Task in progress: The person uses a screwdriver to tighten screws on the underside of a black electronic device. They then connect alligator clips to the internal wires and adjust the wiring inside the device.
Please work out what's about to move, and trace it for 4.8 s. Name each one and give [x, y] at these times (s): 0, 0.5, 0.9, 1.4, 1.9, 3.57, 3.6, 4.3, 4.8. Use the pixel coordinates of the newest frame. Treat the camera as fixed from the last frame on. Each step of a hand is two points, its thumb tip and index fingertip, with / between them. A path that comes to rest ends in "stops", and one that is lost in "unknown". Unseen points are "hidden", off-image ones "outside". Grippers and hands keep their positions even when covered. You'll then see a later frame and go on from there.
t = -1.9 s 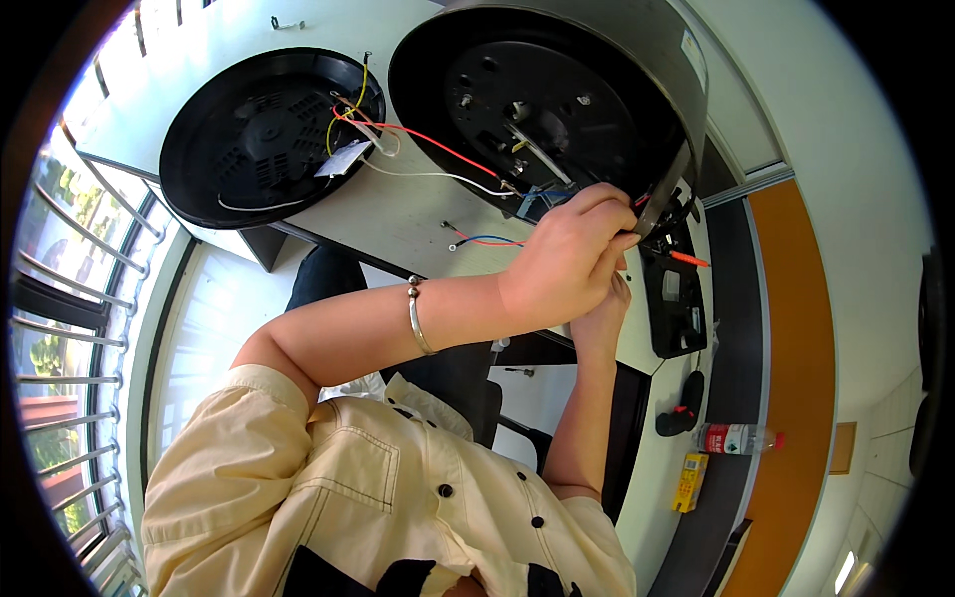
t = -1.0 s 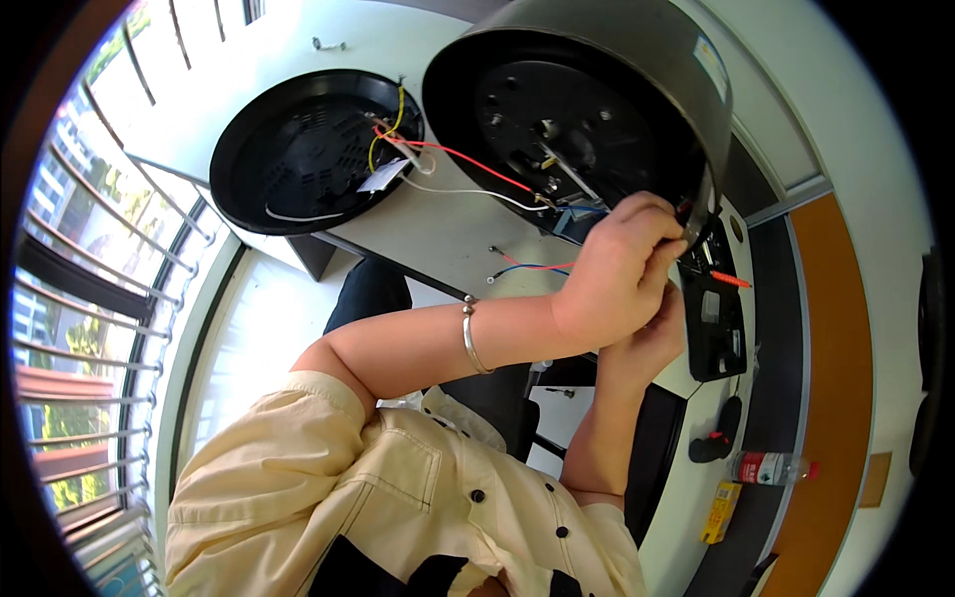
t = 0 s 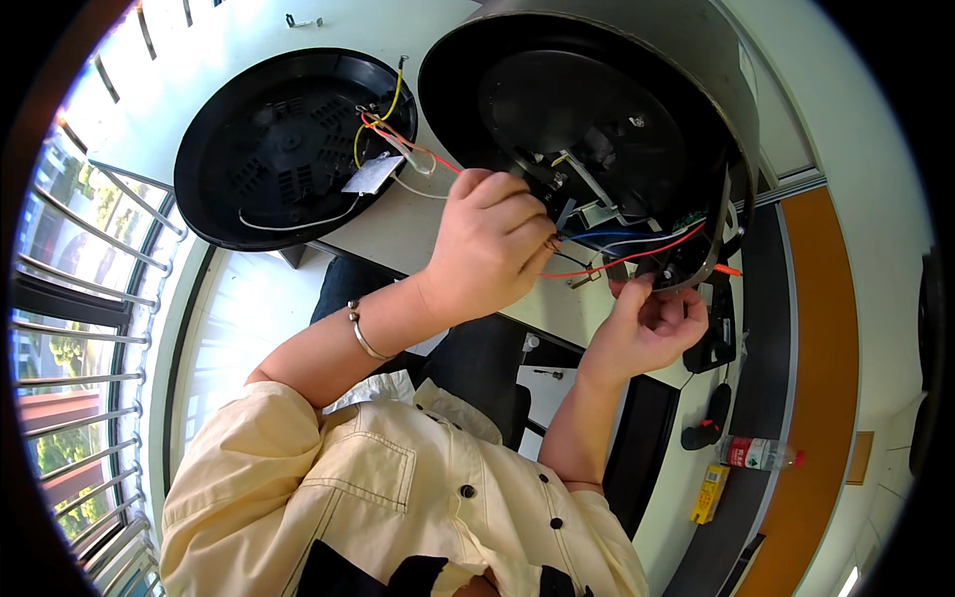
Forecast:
black rice cooker body: [589, 127] [590, 123] [590, 116] [617, 100] [653, 106] [690, 132] [693, 132] [679, 123] [678, 136]
left hand: [550, 248]/[547, 232] [590, 228]/[570, 221] [568, 163]/[573, 184] [660, 255]/[677, 225] [672, 241]/[671, 231] [680, 221]/[683, 221] [681, 222]/[684, 220] [678, 227]/[680, 219] [677, 232]/[688, 223]
right hand: [643, 274]/[677, 284] [644, 269]/[679, 278] [645, 258]/[679, 269] [637, 245]/[668, 251] [640, 243]/[668, 245] [641, 256]/[696, 241] [642, 256]/[698, 241] [660, 243]/[716, 221] [671, 241]/[719, 221]

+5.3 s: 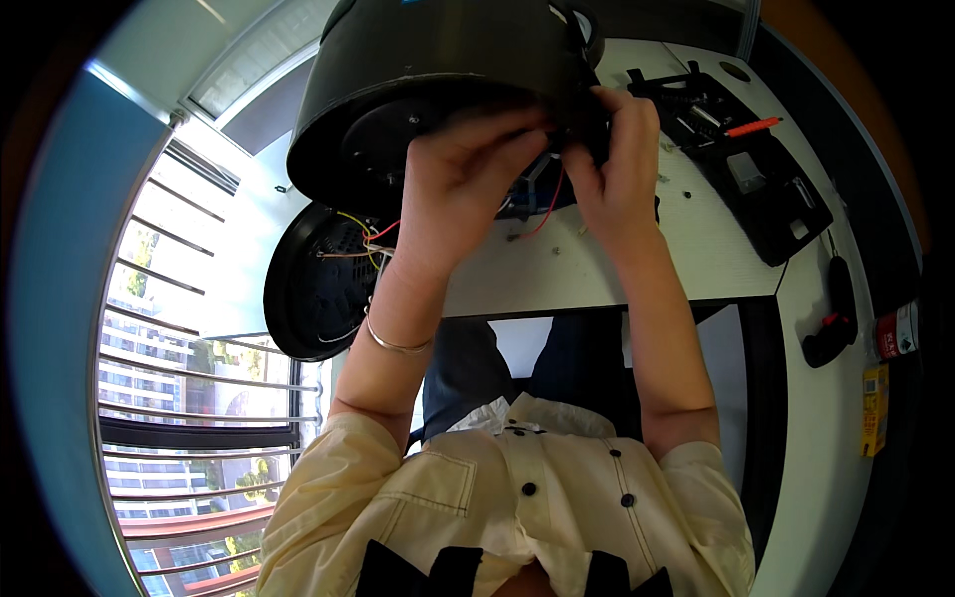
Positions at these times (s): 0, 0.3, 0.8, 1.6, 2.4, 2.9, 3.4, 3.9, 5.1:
black rice cooker body: [445, 93] [442, 82] [460, 64] [454, 67] [407, 130] [448, 121] [469, 119] [460, 121] [466, 114]
left hand: [534, 142]/[541, 116] [580, 145]/[573, 140] [562, 113]/[557, 136] [455, 134]/[463, 134] [480, 205]/[467, 182] [472, 219]/[467, 189] [480, 289]/[474, 269] [610, 296]/[614, 277] [637, 272]/[640, 254]
right hand: [572, 139]/[590, 93] [570, 140]/[593, 96] [555, 142]/[583, 99] [495, 175]/[515, 121] [535, 148]/[553, 105] [576, 126]/[595, 96] [580, 124]/[597, 90] [571, 120]/[593, 93] [583, 124]/[602, 89]

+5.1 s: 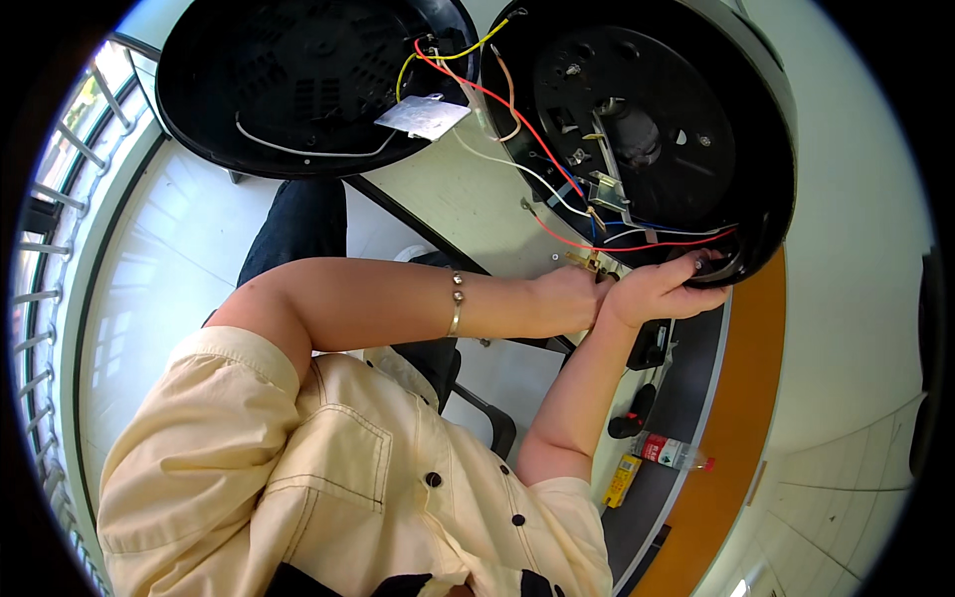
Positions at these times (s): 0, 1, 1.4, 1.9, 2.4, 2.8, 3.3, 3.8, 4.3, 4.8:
small dark plastic switch piece: hidden [549, 239] [561, 245] [562, 237] [534, 202] [504, 262] [583, 240] [662, 235] [702, 248] [709, 241]
left hand: [569, 311]/[580, 302] [555, 228]/[574, 219] [565, 225]/[587, 225] [551, 215]/[570, 214] [536, 245]/[557, 216] [479, 259]/[504, 245] [573, 246]/[596, 216] [649, 240]/[665, 212] [671, 252]/[695, 231] [684, 257]/[703, 226]
right hand: [695, 258]/[719, 261] [697, 263]/[728, 264] [696, 265]/[727, 266] [699, 262]/[725, 263] [699, 262]/[727, 263] [698, 257]/[723, 260] [695, 258]/[719, 260] [693, 258]/[712, 258] [712, 283]/[715, 249] [706, 271]/[720, 253]

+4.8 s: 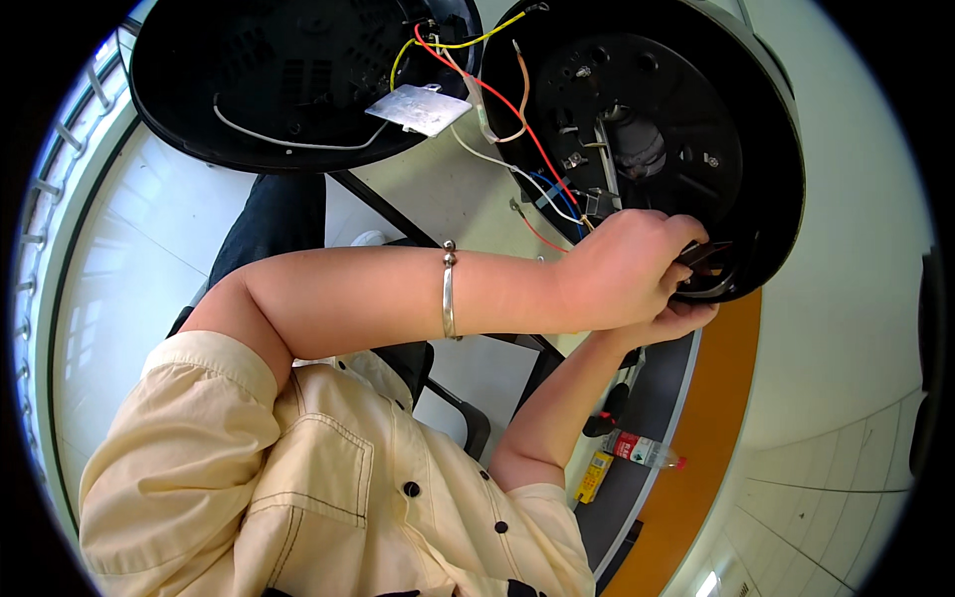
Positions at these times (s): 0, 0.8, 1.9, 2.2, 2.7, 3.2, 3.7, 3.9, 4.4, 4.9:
left hand: [676, 269]/[698, 240] [676, 278]/[696, 264] [669, 288]/[697, 256] [678, 274]/[701, 248] [679, 274]/[700, 251] [692, 301]/[699, 253] [693, 298]/[695, 261] [694, 300]/[702, 260] [695, 302]/[692, 272] [691, 266]/[693, 263]
right hand: [694, 283]/[708, 265] [694, 288]/[706, 268] [683, 279]/[710, 278] [669, 263]/[705, 273] [673, 285]/[693, 275] [684, 287]/[704, 272] [689, 291]/[705, 271] [690, 294]/[707, 272] [695, 302]/[708, 275] [695, 293]/[709, 267]

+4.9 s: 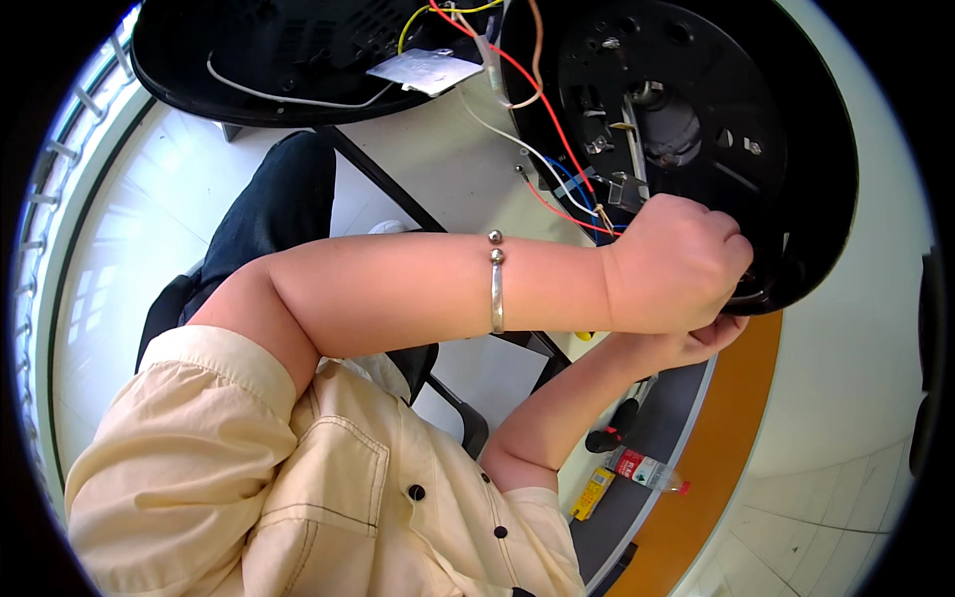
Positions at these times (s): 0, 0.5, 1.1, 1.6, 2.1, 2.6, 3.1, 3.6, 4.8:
left hand: [720, 268]/[723, 264] [703, 305]/[710, 285] [701, 295]/[722, 266] [694, 283]/[721, 267] [701, 302]/[720, 275] [701, 286]/[704, 267] [706, 275]/[701, 265] [714, 278]/[707, 271] [703, 296]/[699, 281]
right hand: [722, 301]/[738, 274] [706, 299]/[735, 287] [709, 304]/[731, 283] [706, 300]/[733, 283] [711, 309]/[730, 287] [710, 296]/[736, 288] [705, 286]/[737, 283] [711, 294]/[740, 290] [695, 291]/[740, 306]

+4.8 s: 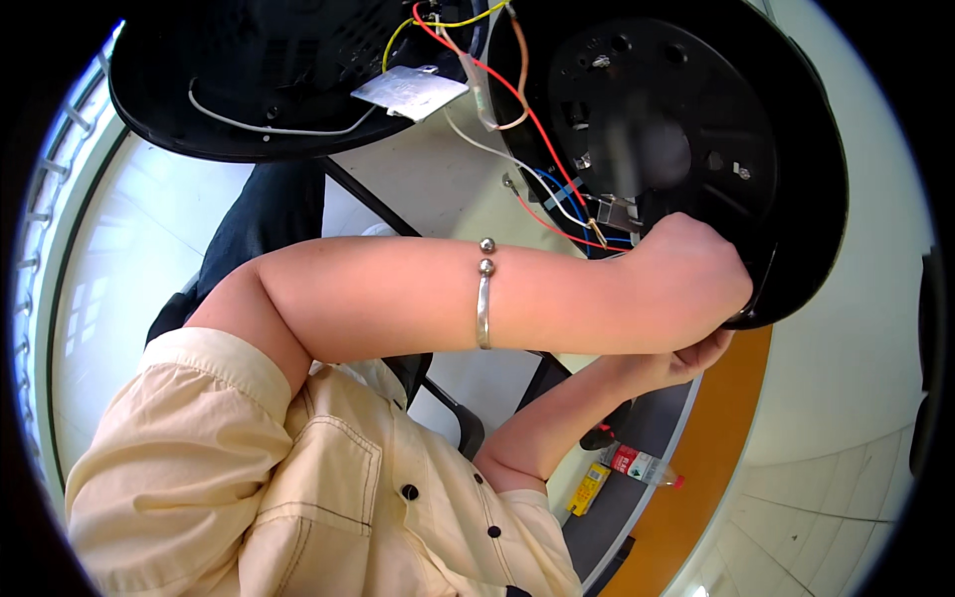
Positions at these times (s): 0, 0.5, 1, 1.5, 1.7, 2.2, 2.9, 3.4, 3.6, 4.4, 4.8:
black rice cooker body: [664, 149] [681, 136] [777, 226] [765, 230] [770, 242] [765, 220] [754, 185] [663, 145] [657, 148] [652, 158] [653, 159]
left hand: [690, 309]/[687, 295] [702, 325]/[680, 308] [723, 298]/[697, 296] [717, 283]/[685, 271] [726, 297]/[701, 272] [693, 287]/[682, 277] [681, 309]/[685, 303] [698, 319]/[697, 305] [691, 328]/[706, 302] [585, 233]/[622, 211] [598, 244]/[637, 218]
right hand: [684, 303]/[729, 315] [678, 306]/[729, 307] [684, 320]/[713, 310] [701, 278]/[708, 280] [707, 284]/[713, 287] [695, 286]/[709, 285] [664, 304]/[729, 300] [687, 281]/[716, 302] [690, 287]/[715, 302] [700, 299]/[723, 311] [700, 299]/[722, 311]

